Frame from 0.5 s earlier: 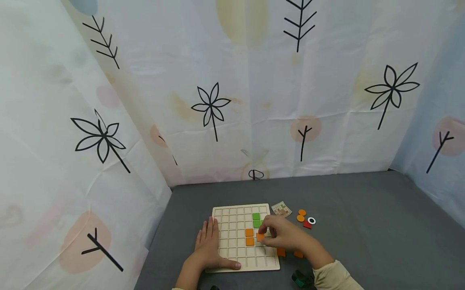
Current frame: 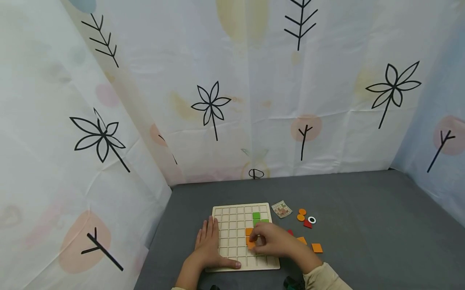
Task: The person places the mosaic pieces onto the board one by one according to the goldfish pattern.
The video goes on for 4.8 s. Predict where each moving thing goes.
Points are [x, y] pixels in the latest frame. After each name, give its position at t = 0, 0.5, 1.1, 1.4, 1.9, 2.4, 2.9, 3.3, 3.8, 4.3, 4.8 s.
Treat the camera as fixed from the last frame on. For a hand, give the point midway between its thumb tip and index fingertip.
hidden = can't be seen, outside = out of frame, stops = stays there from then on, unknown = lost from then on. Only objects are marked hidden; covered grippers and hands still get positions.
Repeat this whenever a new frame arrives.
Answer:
right hand: [249, 249] [249, 251] [249, 252] [249, 253] [249, 252] [258, 242] [287, 228] [299, 222] [301, 224] [303, 225] [305, 225]

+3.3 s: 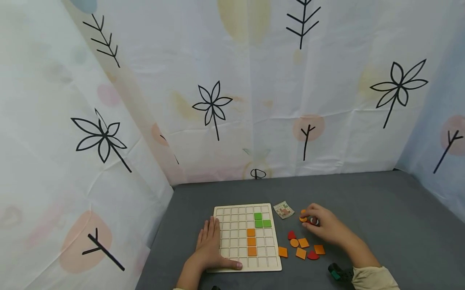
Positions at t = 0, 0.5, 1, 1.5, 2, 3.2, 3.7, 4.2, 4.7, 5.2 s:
red quarter-circle tile: [309, 224] [309, 224] [308, 223] [309, 224] [310, 226] [290, 231] [264, 246] [261, 250] stops
right hand: [301, 224] [303, 225] [304, 226] [307, 226] [310, 228] [289, 235] [264, 251] [260, 256] stops

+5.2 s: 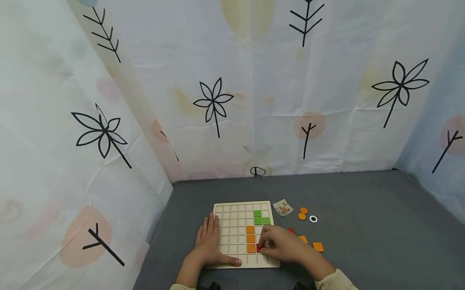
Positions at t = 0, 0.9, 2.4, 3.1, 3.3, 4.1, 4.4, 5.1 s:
orange square tile: [303, 239] [301, 240] [260, 226] [241, 229] stops
right hand: [259, 252] [298, 238] [260, 232] [241, 234] [241, 234] [250, 227] [273, 225] [312, 249]

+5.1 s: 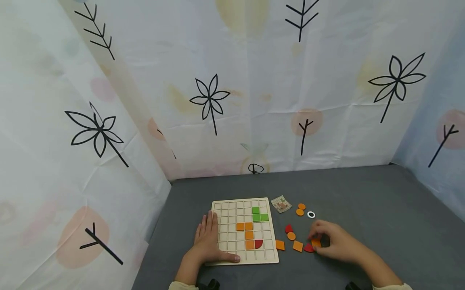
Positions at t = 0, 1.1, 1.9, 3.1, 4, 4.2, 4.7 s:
orange square tile: [315, 242] [305, 232] [246, 234] [239, 234] stops
right hand: [310, 245] [306, 239] [246, 238] [240, 241] [288, 241] [293, 246] [295, 251]

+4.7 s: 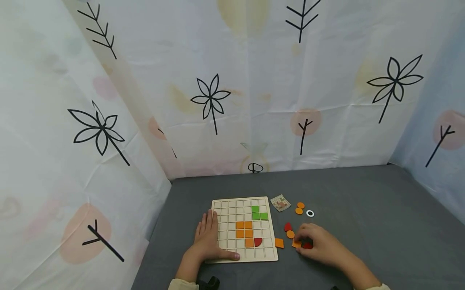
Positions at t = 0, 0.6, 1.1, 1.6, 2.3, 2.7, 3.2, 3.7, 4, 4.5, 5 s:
orange square tile: [296, 243] [276, 238] [248, 240] [239, 243] stops
right hand: [294, 249] [274, 243] [246, 243] [239, 247] [240, 250] [240, 250] [246, 246] [279, 241] [297, 246] [305, 252] [301, 248]

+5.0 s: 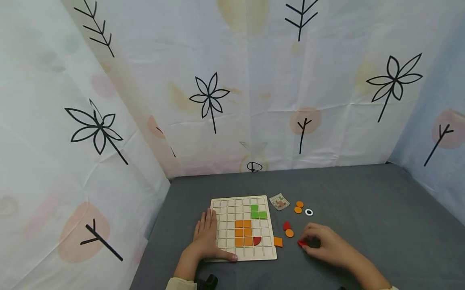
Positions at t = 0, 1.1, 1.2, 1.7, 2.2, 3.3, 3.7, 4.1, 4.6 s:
red quarter-circle tile: [302, 242] [246, 233] [241, 235] [230, 241] stops
right hand: [300, 247] [246, 241] [240, 242] [229, 247] [229, 247] [262, 223] [288, 215] [303, 212] [306, 214]

